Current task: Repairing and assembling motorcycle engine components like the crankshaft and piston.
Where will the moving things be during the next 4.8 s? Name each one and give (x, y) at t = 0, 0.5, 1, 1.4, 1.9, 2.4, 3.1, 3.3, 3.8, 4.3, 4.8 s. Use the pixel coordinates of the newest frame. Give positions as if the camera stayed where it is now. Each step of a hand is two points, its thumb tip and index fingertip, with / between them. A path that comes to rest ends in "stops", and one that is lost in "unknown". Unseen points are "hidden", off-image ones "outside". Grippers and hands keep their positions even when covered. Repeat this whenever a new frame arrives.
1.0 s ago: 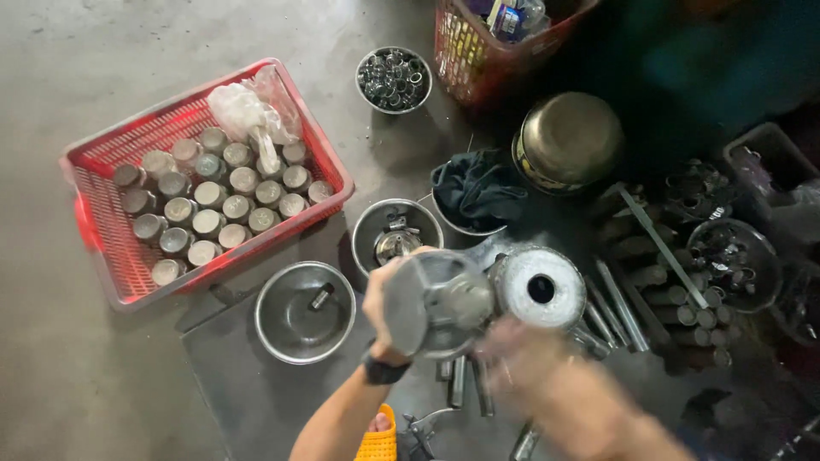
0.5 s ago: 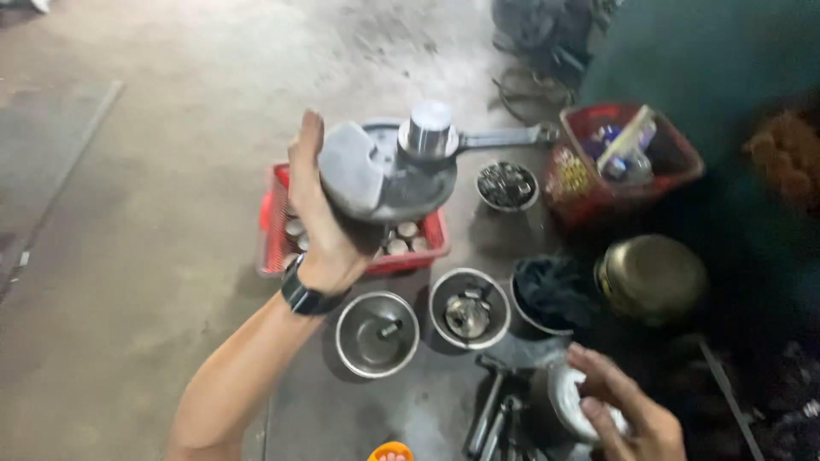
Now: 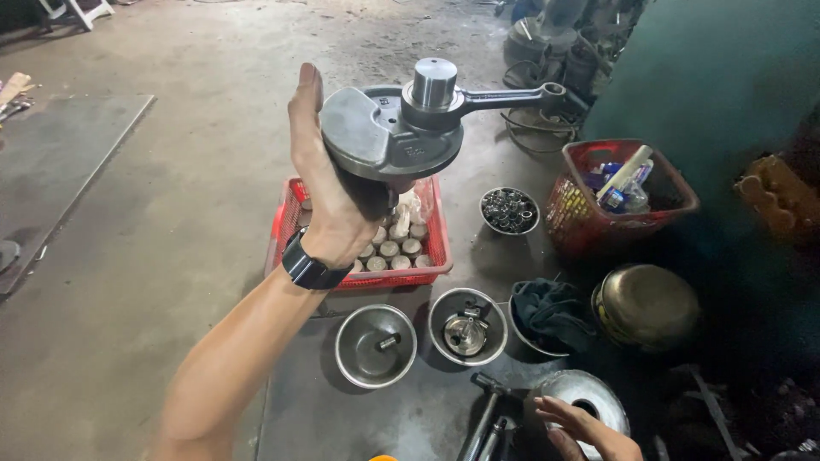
crankshaft half with connecting rod: (393, 131) (572, 351) (613, 431) (592, 435) (595, 438) (593, 440) (590, 439) (593, 439) (598, 442) (593, 439) (596, 424)
steel hammer with metal handle: outside outside outside outside outside outside outside (667, 460) outside outside outside
left hand: (298, 79)/(354, 84) (524, 308)/(548, 313) (599, 401)/(616, 397) outside/(591, 402) outside/(609, 414) outside/(618, 429) outside/(611, 433) outside/(615, 429) outside/(616, 435) (599, 432)/(601, 402) (560, 382)/(585, 393)
right hand: (550, 426)/(545, 396) (615, 375)/(669, 337) (622, 452)/(659, 440) (605, 453)/(634, 435) outside outside outside outside outside outside/(646, 457) (613, 431)/(642, 426)

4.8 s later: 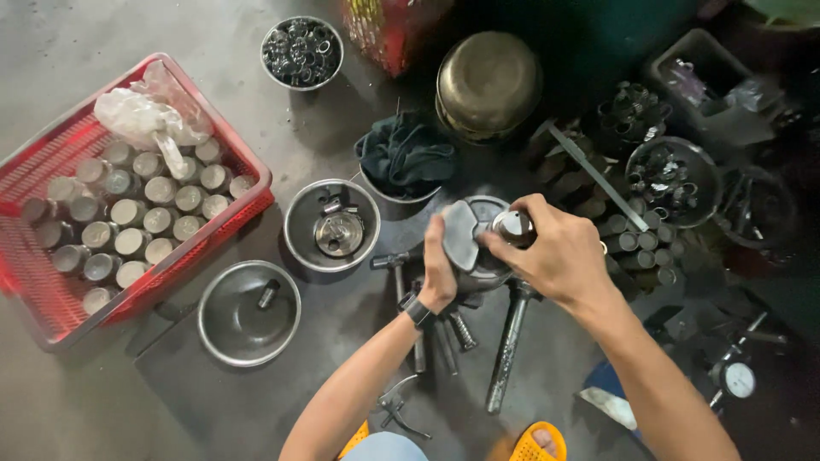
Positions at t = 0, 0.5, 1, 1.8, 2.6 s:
crankshaft half with connecting rod: (479, 236) (457, 277) (451, 298) (483, 307) (319, 261)
left hand: (432, 215)/(460, 207) (416, 248)/(439, 234) (435, 261)/(439, 240) (429, 252)/(453, 231) (244, 224)/(285, 209)
right hand: (493, 238)/(516, 213) (410, 170)/(406, 156) (356, 292)/(302, 226) (388, 258)/(361, 214) (438, 207)/(404, 146)

